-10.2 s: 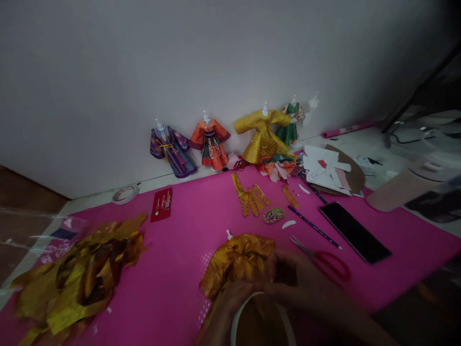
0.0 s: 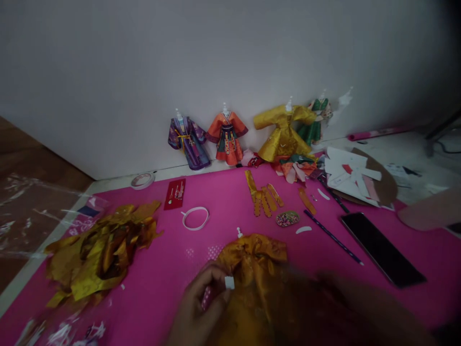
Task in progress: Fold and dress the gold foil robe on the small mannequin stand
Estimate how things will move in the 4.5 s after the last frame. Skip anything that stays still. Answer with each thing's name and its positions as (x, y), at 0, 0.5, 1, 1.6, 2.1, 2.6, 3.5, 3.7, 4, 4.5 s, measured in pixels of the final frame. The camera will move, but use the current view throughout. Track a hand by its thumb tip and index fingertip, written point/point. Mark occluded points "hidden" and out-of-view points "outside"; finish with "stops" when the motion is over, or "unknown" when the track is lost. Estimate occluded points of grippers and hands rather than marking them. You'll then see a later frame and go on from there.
red-handled scissors: (311, 264) (320, 254) (331, 266) stops
small white tape piece: (230, 283) (246, 304) (263, 318) hidden hidden (262, 293) (256, 291) (255, 288) (239, 264) (248, 262)
left hand: (229, 289)/(225, 298) (242, 318)/(240, 316) (251, 341)/(256, 332) (269, 328)/(274, 313) (258, 327)/(268, 314) (238, 291)/(241, 297) (247, 287)/(246, 296) (247, 287)/(246, 300) (232, 267)/(233, 278) (238, 263)/(242, 266)
right hand: (324, 296)/(315, 286) (329, 271)/(324, 264) (288, 310)/(282, 316) (269, 319)/(267, 327) (266, 311)/(268, 325) (276, 299)/(270, 300) (265, 288)/(265, 297) (261, 286)/(262, 295) (266, 271)/(266, 280) (265, 259)/(266, 267)

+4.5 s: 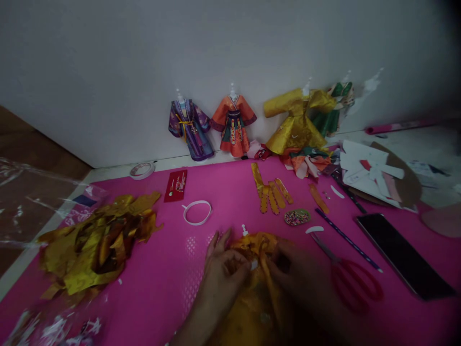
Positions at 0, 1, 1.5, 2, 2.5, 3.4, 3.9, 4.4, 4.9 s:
left hand: (243, 263)/(247, 267) (244, 260)/(249, 264) (243, 261)/(248, 263) (244, 257)/(248, 262) (245, 256)/(234, 230) (246, 256)/(238, 229) stops
right hand: (272, 261)/(274, 269) (274, 260)/(270, 269) (269, 271)/(255, 269) (265, 272)/(258, 269) (263, 272)/(254, 266) (267, 270)/(256, 266) (266, 272)/(257, 272) unknown

